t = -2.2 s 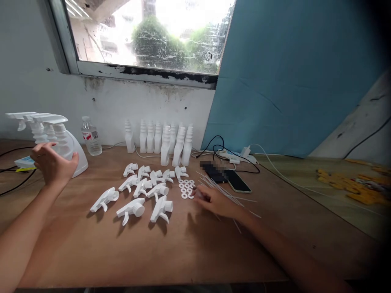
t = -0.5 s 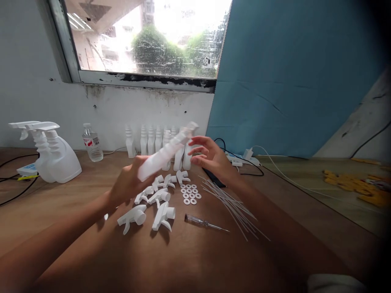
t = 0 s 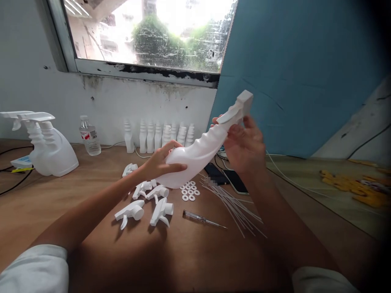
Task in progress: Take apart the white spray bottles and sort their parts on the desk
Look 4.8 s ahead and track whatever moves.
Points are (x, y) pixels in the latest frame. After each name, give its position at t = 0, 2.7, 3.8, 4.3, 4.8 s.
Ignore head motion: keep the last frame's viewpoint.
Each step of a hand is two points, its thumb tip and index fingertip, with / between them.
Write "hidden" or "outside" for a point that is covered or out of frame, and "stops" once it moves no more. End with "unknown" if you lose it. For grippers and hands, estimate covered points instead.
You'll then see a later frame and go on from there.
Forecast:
clear-handled screwdriver: (203, 220) hidden (216, 199) (211, 219) (210, 222)
white ribbed-neck bottle body: (189, 160) (157, 147) stops
white trigger spray head: (240, 107) (177, 231) (172, 229) stops
left hand: (187, 167)/(183, 152) (185, 229)/(189, 235) (173, 216)/(174, 220) (176, 220)/(177, 222) (176, 218)/(175, 221)

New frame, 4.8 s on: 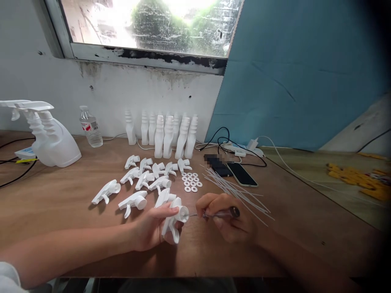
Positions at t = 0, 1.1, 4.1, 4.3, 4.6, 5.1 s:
clear-handled screwdriver: (214, 214) (214, 209) hidden (213, 239) (196, 196) (217, 176)
white ring washer: hidden hidden hidden hidden (172, 208) (210, 179)
left hand: (178, 210)/(177, 212) (173, 202)/(175, 211) (173, 200)/(177, 213) stops
right hand: (217, 218)/(212, 220) (214, 214)/(213, 210) unknown

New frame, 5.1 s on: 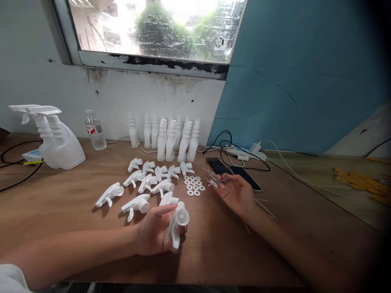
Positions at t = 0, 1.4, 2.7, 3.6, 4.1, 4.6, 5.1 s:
clear-handled screwdriver: (221, 181) (221, 181) (210, 198) (216, 224) stops
white trigger spray head: (177, 224) (177, 225) (118, 174) stops
white ribbed-neck bottle body: (67, 146) (67, 146) (67, 146) (66, 144) (65, 144) (71, 143) (79, 143)
white trigger spray head: (46, 111) (46, 111) (46, 111) (45, 110) (45, 110) (71, 111) (84, 107)
white ring washer: (213, 184) (209, 186) (202, 193) (202, 193) (202, 193) (202, 193) hidden
left hand: (178, 204)/(185, 221) (179, 209)/(184, 223) (125, 172)/(122, 169) (69, 152)/(50, 146) (73, 150)/(51, 148) (81, 149)/(64, 146) (89, 147)/(75, 144)
right hand: (226, 177)/(226, 180) (217, 179)/(217, 182) (206, 201)/(199, 196) (200, 212)/(196, 208) (200, 211)/(196, 209) (199, 209)/(196, 209) (198, 207)/(195, 206)

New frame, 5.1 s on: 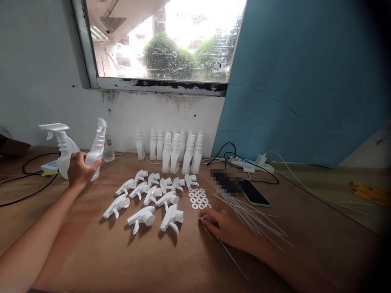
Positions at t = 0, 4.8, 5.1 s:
white ribbed-neck bottle body: (94, 156) (162, 155) (162, 155)
white trigger spray head: (101, 125) (248, 207) (198, 249)
thin translucent dip tube: hidden (290, 277) outside
left hand: (101, 160)/(89, 157) (166, 163)/(166, 166) (204, 247)/(197, 238)
right hand: (203, 221)/(200, 220) (260, 202)/(256, 219) (207, 257)/(221, 277)

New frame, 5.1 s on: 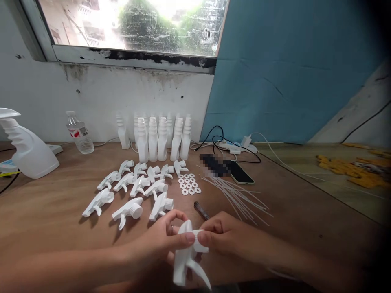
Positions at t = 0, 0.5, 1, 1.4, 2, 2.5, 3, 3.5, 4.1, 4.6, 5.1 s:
clear-handled screwdriver: (203, 214) (203, 214) (213, 204) (221, 221) (227, 254) (220, 228) (223, 234) (234, 253) (221, 230) (220, 224) (224, 235)
white trigger spray head: (188, 252) (181, 242) (179, 239) (181, 245) (184, 250) (185, 255) (181, 256) (185, 253) (184, 244) stops
thin translucent dip tube: (278, 273) (246, 212) hidden hidden hidden hidden hidden hidden hidden hidden hidden
left hand: (195, 237)/(188, 225) (181, 220)/(185, 229) (181, 214)/(185, 224) (182, 217)/(183, 224) (188, 223)/(183, 231) (189, 228)/(186, 233) (186, 227)/(183, 231) (189, 224)/(185, 232) (188, 221)/(181, 227) stops
right hand: (198, 247)/(213, 262) (207, 172)/(209, 170) (211, 193)/(211, 196) (219, 225)/(218, 222) (224, 256)/(225, 259) (217, 227)/(222, 231) (228, 244)/(223, 248) (227, 253)/(234, 261) (215, 229)/(217, 238) (216, 221)/(219, 235) (221, 235)/(219, 246)

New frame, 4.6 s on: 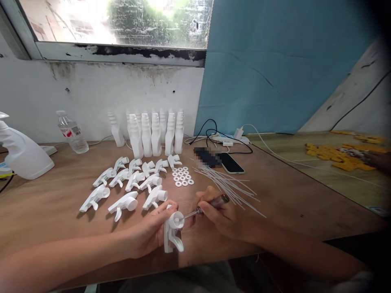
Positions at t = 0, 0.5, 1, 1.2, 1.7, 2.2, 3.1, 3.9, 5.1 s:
clear-handled screwdriver: (205, 208) (207, 216) (199, 202) (202, 212) (207, 234) (209, 231) (206, 180) (204, 195) (206, 209)
white trigger spray head: (173, 230) (172, 229) (166, 230) (166, 227) (165, 228) (170, 222) (153, 188) hidden (104, 165)
white spray bottle with trigger: (24, 152) (24, 152) (24, 152) (24, 152) (24, 152) (24, 152) (24, 152) (24, 152) (36, 120)
white ring washer: hidden hidden hidden hidden (169, 216) (172, 209) (194, 189) stops
left hand: (177, 209)/(173, 213) (176, 207)/(173, 212) (175, 206)/(175, 216) (174, 205)/(172, 214) (173, 203)/(172, 215) (171, 198)/(175, 210) (157, 186)/(159, 181) unknown
right hand: (201, 205)/(204, 217) (204, 216)/(204, 226) (199, 196)/(200, 204) (202, 216)/(203, 220) (200, 240)/(194, 234) (206, 228)/(204, 234) (202, 175)/(208, 183) (194, 185)/(206, 193) (190, 166)/(204, 174)

